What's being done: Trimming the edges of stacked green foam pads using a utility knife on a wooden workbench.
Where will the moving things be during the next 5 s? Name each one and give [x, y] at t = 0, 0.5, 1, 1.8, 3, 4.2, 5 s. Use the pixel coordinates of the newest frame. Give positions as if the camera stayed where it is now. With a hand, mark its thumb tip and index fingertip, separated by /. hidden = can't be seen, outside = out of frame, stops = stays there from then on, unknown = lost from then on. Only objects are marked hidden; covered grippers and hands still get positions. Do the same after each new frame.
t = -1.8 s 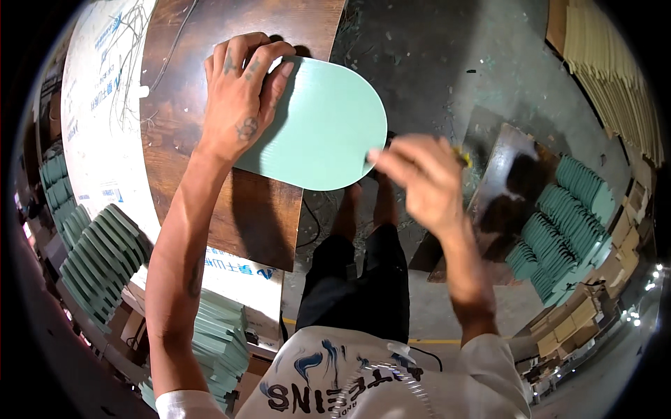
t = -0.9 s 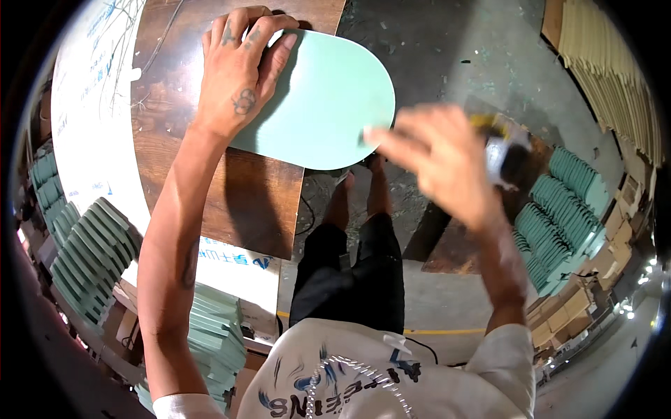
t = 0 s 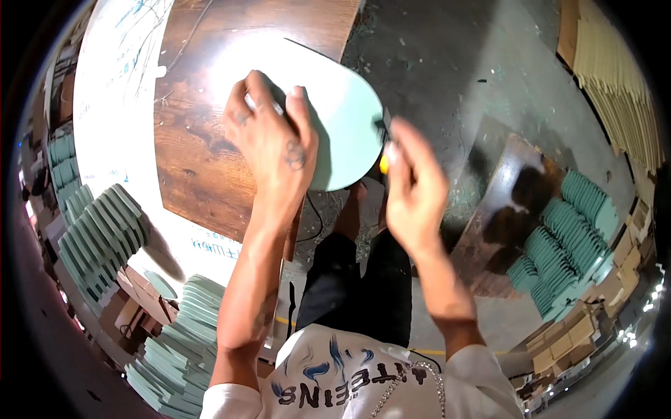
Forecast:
green arch-shaped pad: [315, 117] [311, 121] [310, 122] [313, 122] [309, 122] [294, 112] [294, 130]
yellow and black utility knife: [386, 155] [375, 57] [398, 129] [417, 91] [372, 207] [416, 86] [409, 91]
left hand: [299, 90]/[259, 75] [313, 66]/[302, 52] [315, 64]/[299, 52] [288, 76]/[298, 48] [292, 61]/[295, 52] [276, 89]/[284, 46] [270, 97]/[284, 60]
right hand: [392, 151]/[390, 122] [378, 64]/[364, 38] [365, 125]/[341, 108] [382, 94]/[342, 74] [352, 205]/[332, 197] [364, 71]/[328, 62] [362, 82]/[326, 70]

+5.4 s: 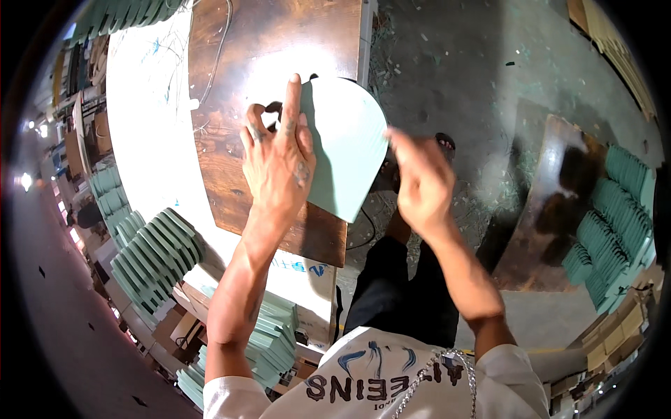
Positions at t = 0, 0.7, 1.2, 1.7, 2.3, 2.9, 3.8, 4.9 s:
green arch-shaped pad: [330, 145] [331, 147] [339, 134] [350, 279] outside outside outside [58, 171]
yellow and black utility knife: [411, 155] [414, 230] [408, 262] [424, 263] outside hidden hidden hidden
left hand: [298, 128]/[297, 81] [303, 123]/[307, 87] [306, 107]/[286, 85] [319, 212]/[260, 148] [198, 409]/[256, 395] unknown
right hand: [398, 156]/[383, 131] [374, 242]/[350, 236] [407, 215]/[406, 220] [392, 268]/[410, 254] outside unknown

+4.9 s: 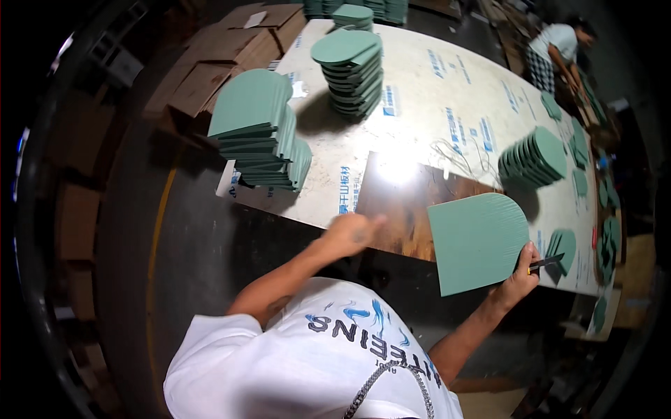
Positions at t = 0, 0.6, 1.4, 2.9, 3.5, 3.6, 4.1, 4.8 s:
green arch-shaped pad: [478, 241] [237, 102] [240, 107] [319, 104] [326, 132] [332, 137] [383, 169] [354, 162]
yellow and black utility knife: [537, 266] [291, 59] [321, 30] [388, 133] [419, 170] [422, 174] [487, 198] [445, 194]
left hand: [378, 234]/[367, 227] [194, 132]/[203, 137] [229, 175]/[222, 142] [306, 166]/[305, 121] [333, 218]/[342, 216] [338, 221]/[345, 224] [264, 164]/[296, 139] [273, 195]/[298, 191]
right hand: [529, 245]/[522, 241] [259, 43]/[264, 50] [302, 30]/[295, 39] [405, 109]/[385, 83] [419, 135]/[404, 120] [422, 140]/[407, 124] [481, 186]/[467, 162] [446, 169]/[412, 156]

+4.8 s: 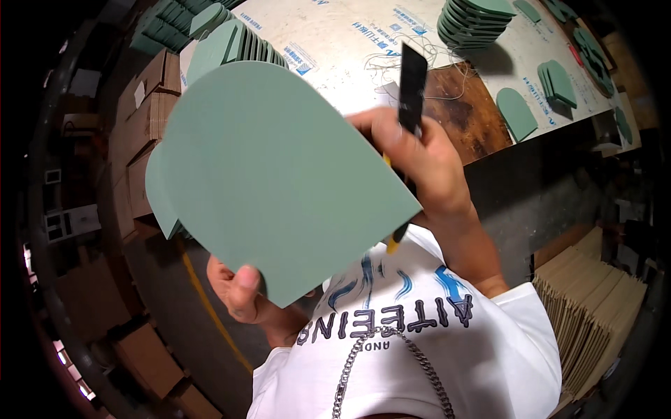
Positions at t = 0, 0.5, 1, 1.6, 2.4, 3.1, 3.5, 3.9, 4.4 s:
green arch-shaped pad: [278, 183] [262, 170] [256, 154] [270, 151] [271, 151] [298, 146] [310, 148] [314, 147] [358, 118]
yellow and black utility knife: [404, 147] [429, 161] [406, 167] [412, 179] [413, 185] [463, 188] [459, 183] [454, 177] [459, 161]
left hand: [240, 268]/[262, 238] [220, 272]/[222, 236] [210, 248]/[223, 209] [215, 222]/[223, 187] [221, 232]/[226, 196] [229, 217]/[244, 188] [229, 212]/[247, 185] [234, 193]/[262, 180] [320, 155]/[321, 135]
right hand: [381, 117]/[333, 126] [396, 164]/[351, 166] [388, 157]/[341, 191] [390, 164]/[338, 187] [387, 164]/[380, 208] [405, 199]/[393, 129] [393, 209]/[392, 126] [387, 218]/[389, 124] [435, 137]/[424, 125]

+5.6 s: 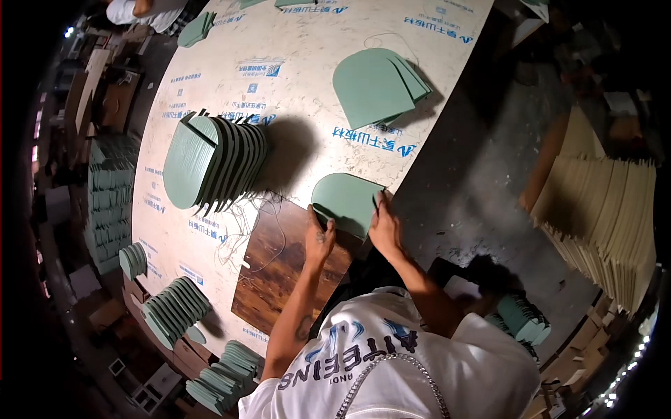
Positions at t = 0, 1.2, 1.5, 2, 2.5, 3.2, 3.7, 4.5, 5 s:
green arch-shaped pad: [348, 202] [338, 129] [275, 230] [280, 270] [270, 286] [235, 272] [190, 385] hidden hidden
yellow and black utility knife: [376, 207] [395, 201] [415, 263] [405, 294] [374, 307] [360, 282] [276, 312] [411, 200] [367, 210]
green arch-shaped pad: [353, 194] [353, 194] [353, 194] [353, 194] [353, 194] [353, 194] [353, 194] [353, 194] [336, 208]
left hand: [334, 218]/[307, 206] [273, 183]/[301, 176] [228, 296]/[219, 267] [226, 307]/[223, 278] [209, 309]/[228, 291] [248, 332]/[242, 301] [224, 399]/[190, 393] [236, 306]/[241, 293] [326, 225]/[325, 216]
right hand: [375, 211]/[380, 191] [387, 160]/[395, 166] [384, 283]/[410, 273] [377, 324]/[401, 302] [356, 333]/[361, 310] [337, 276]/[324, 262] [249, 308]/[251, 302] [389, 183]/[403, 165] [360, 207]/[367, 197]

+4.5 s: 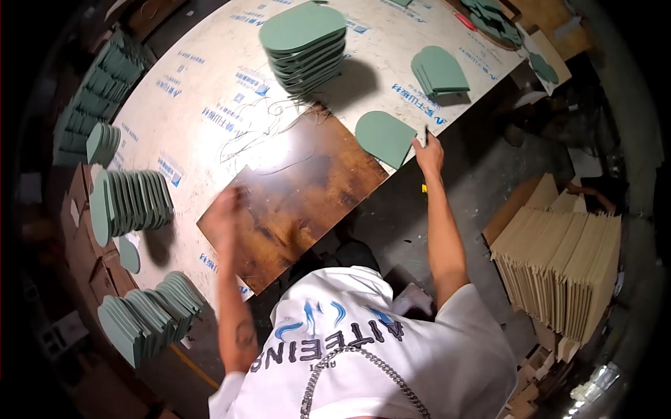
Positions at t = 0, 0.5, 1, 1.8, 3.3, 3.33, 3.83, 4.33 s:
yellow and black utility knife: [426, 162] [382, 164] [330, 234] [320, 339] [314, 356] [315, 358] [321, 354] [308, 267]
green arch-shaped pad: [385, 138] [358, 148] [294, 198] [283, 209] [290, 196] [292, 194] [301, 214] [292, 218]
left hand: [232, 196]/[238, 190] [347, 159]/[343, 156] [288, 213]/[274, 201] [286, 201]/[279, 182] [293, 189]/[286, 171] [295, 188]/[287, 170] [299, 204]/[294, 187] [290, 209]/[285, 193]
right hand: [414, 141]/[426, 134] [378, 158]/[383, 154] [316, 216]/[319, 203] [317, 337]/[314, 343] [313, 351]/[307, 354] [316, 353]/[309, 355] [322, 349]/[319, 349] [306, 279]/[316, 268]

